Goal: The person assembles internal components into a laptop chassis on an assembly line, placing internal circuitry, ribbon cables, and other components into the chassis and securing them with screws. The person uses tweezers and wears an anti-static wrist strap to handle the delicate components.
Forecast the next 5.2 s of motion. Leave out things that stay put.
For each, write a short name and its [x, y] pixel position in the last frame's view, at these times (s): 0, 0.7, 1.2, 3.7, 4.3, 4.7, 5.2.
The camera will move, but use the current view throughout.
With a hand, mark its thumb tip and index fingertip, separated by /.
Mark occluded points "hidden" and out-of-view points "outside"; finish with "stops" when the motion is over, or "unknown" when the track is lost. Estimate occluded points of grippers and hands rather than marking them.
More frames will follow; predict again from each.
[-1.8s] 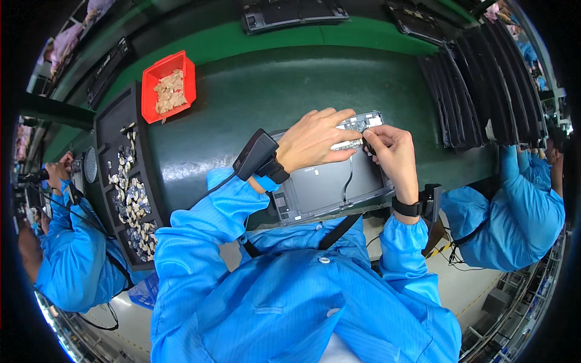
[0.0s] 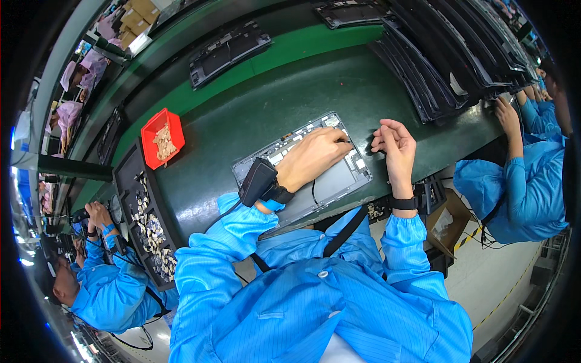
open gray laptop chassis: [304, 172] [304, 172] [295, 169] [263, 31] stops
open gray laptop chassis: [352, 13] [352, 13] [352, 13] [318, 79] [314, 127] [295, 139] [295, 139]
small black ribbon cable: hidden hidden hidden hidden hidden [243, 142] [275, 148]
left hand: [346, 156]/[349, 148] [345, 156]/[350, 149] [347, 198]/[341, 151] [303, 157]/[303, 151] [138, 174]/[137, 173] [248, 147]/[245, 140] [267, 158]/[258, 144]
right hand: [383, 127]/[379, 121] [367, 130]/[363, 127] [351, 141]/[355, 142] [353, 73]/[358, 65] [355, 115]/[363, 99] [254, 161]/[240, 136] [287, 153]/[275, 136]

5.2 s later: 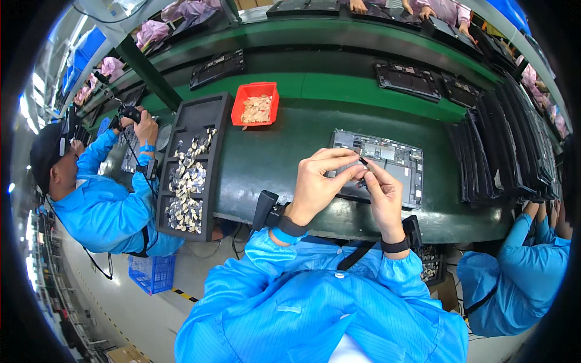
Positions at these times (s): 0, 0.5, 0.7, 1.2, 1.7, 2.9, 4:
small black ribbon cable: [362, 166] [348, 166] [331, 155] [330, 145] [322, 148] hidden [410, 182]
left hand: [356, 169]/[356, 155] [340, 163]/[341, 154] [324, 152]/[322, 144] [316, 148]/[316, 143] [287, 137]/[284, 135] [251, 119]/[257, 108] [396, 187]/[379, 170]
right hand: [366, 175]/[363, 157] [355, 176]/[346, 162] [342, 162]/[332, 150] [337, 152]/[328, 141] [330, 154]/[322, 145] [321, 180]/[311, 171] [411, 180]/[410, 173]

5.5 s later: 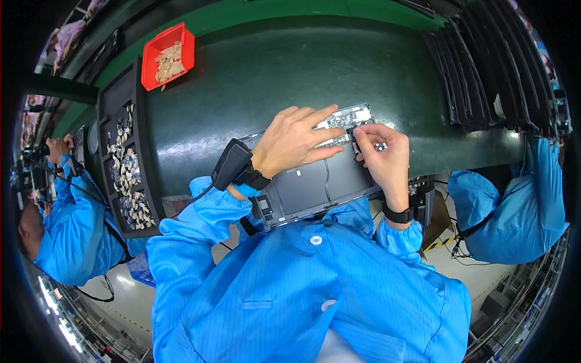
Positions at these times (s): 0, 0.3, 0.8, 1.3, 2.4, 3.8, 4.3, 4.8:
small black ribbon cable: [355, 142] [354, 143] [353, 142] [353, 143] [354, 144] [367, 145] [362, 144] hidden
right hand: [358, 131]/[357, 131] [356, 132]/[355, 131] [355, 130]/[355, 131] [356, 131]/[355, 132] [355, 132]/[354, 130] [389, 137]/[385, 137] [386, 136]/[381, 136] [374, 138]/[373, 139]

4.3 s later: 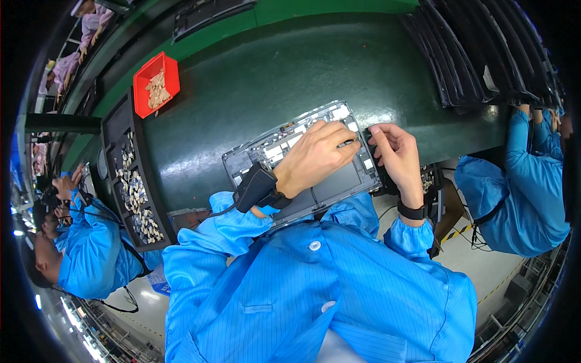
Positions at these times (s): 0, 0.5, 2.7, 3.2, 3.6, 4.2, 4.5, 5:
open gray laptop chassis: [302, 164] [295, 163] hidden outside stops
open gray laptop chassis: hidden hidden [244, 3] [350, 82] [331, 79] [329, 80] [320, 81] [320, 81]
small black ribbon cable: hidden hidden hidden hidden hidden [103, 124] [203, 77] [245, 104]
curved ribbon cable with tan tabs: hidden hidden hidden hidden hidden hidden [196, 95] [244, 127]
left hand: [350, 158]/[356, 147] [357, 195]/[351, 143] [332, 100]/[322, 103] [305, 214]/[313, 181] [136, 144]/[127, 153] [104, 135]/[103, 134] [189, 85]/[190, 77] [231, 100]/[231, 90]
right hand: [373, 130]/[370, 131] [361, 134]/[363, 135] outside [392, 91]/[389, 83] [375, 84]/[374, 76] [382, 86]/[391, 72] [273, 103]/[273, 76] [256, 109]/[252, 102]

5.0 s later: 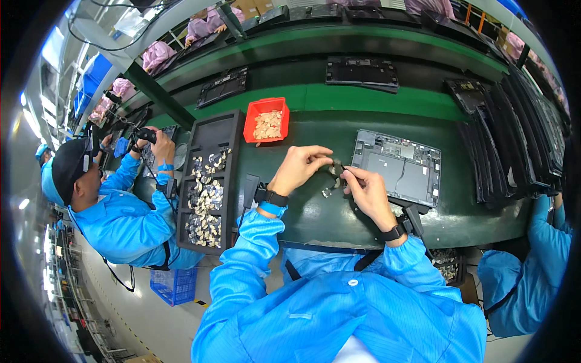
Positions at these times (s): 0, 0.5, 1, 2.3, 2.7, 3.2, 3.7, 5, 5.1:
small black ribbon cable: [339, 168] [339, 169] [331, 157] [343, 166] [351, 149] [346, 168] [419, 181] [422, 214] [422, 214]
left hand: [330, 161]/[331, 153] [338, 163]/[336, 155] [298, 137]/[301, 135] [339, 161]/[341, 155] [268, 122]/[261, 107] [346, 166]/[347, 164] [400, 176]/[395, 157] [412, 218]/[414, 206] [412, 218]/[415, 206]
right hand: [346, 174]/[343, 168] [345, 169]/[338, 160] [340, 168]/[332, 159] [351, 167]/[342, 158] [359, 155]/[351, 146] [356, 171]/[360, 154] [422, 177]/[422, 171] [425, 205]/[424, 203] [425, 205]/[424, 203]

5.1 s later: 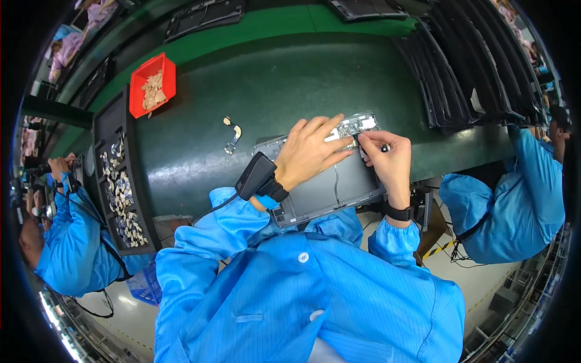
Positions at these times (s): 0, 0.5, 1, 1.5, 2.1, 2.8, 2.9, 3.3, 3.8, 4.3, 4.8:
small black ribbon cable: [360, 148] [361, 149] [360, 149] [360, 150] [360, 150] [368, 152] [368, 152] [373, 151] [373, 157] [371, 148] [372, 147]
left hand: [347, 155]/[349, 141] [348, 155]/[348, 141] [347, 155]/[348, 141] [347, 156]/[347, 141] [346, 156]/[348, 141] [351, 151]/[353, 136] [365, 158]/[368, 143] [368, 162]/[374, 154] [373, 164]/[375, 156] [377, 155]/[376, 146] [372, 161]/[375, 154]
right hand: [362, 137]/[361, 134] [362, 137]/[362, 137] [362, 138]/[361, 138] [361, 139]/[360, 140] [360, 140]/[360, 140] [381, 137]/[380, 135] [378, 138]/[376, 136] [406, 135]/[398, 132] [403, 135]/[397, 131] [383, 157]/[385, 149] [400, 145]/[399, 139]

